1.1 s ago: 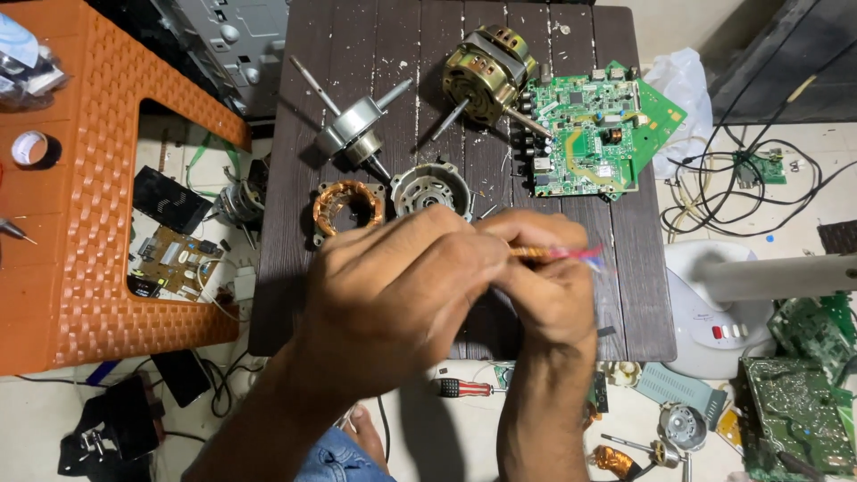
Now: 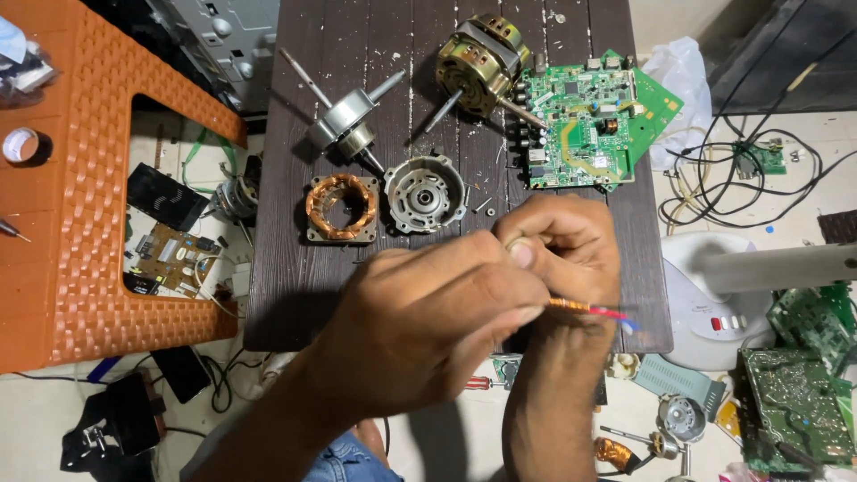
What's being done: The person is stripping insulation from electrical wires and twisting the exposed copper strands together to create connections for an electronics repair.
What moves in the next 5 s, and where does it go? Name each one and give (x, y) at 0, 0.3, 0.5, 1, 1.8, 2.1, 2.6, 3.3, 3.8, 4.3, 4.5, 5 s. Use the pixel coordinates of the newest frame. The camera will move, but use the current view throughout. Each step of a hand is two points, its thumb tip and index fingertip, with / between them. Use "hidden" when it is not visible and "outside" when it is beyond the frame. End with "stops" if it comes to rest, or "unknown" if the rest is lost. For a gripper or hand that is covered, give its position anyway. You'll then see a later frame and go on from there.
red and blue wire bundle wrapped with copper: (568, 305) (528, 215) (511, 205) (550, 303) (498, 189) (500, 196) (495, 194) (501, 197) (485, 174) (492, 197) (513, 231) (539, 305)
left hand: (516, 310)/(533, 302) (485, 234)/(497, 225) (475, 225)/(489, 202) (516, 302)/(526, 298) (471, 209)/(475, 192) (467, 209)/(470, 190) (466, 216)/(475, 187) (472, 218)/(477, 213) (460, 201)/(469, 190) (457, 210)/(459, 209) (477, 238)/(479, 232) (501, 300)/(492, 310)
right hand: (519, 255)/(514, 252) (493, 263)/(489, 254) (498, 283)/(490, 271) (562, 239)/(555, 233) (492, 257)/(489, 255) (493, 271)/(490, 272) (495, 278)/(492, 279) (506, 296)/(502, 291) (504, 262)/(501, 262) (508, 272)/(505, 269) (551, 248)/(550, 239) (543, 249)/(537, 248)

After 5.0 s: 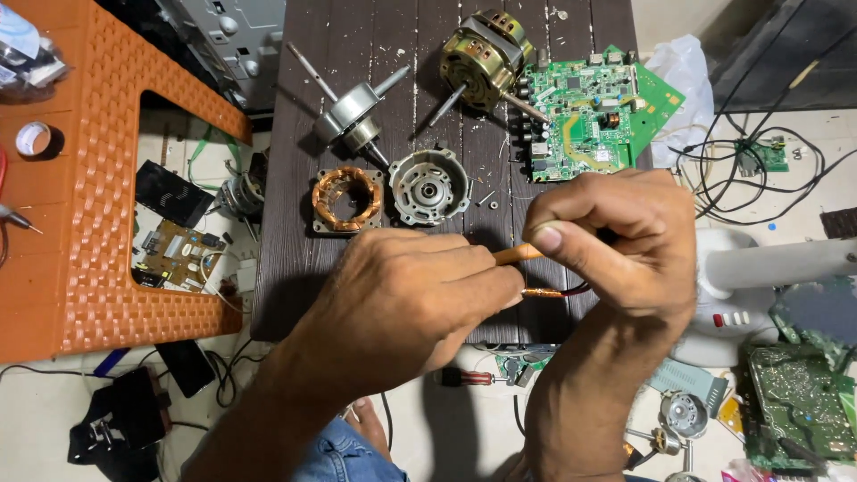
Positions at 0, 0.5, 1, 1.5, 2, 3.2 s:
red and blue wire bundle wrapped with copper: (540, 292) (571, 297) (510, 210) (541, 294) (550, 291) (511, 195)
left hand: (503, 287)/(493, 296) (511, 295)/(521, 299) (472, 231)/(476, 224) (499, 305)/(499, 305) (502, 312)/(524, 292) (463, 220)/(480, 191)
right hand: (544, 239)/(538, 238) (531, 248)/(528, 248) (504, 295)/(500, 288) (551, 271)/(545, 255) (534, 242)/(532, 239) (528, 271)/(526, 264)

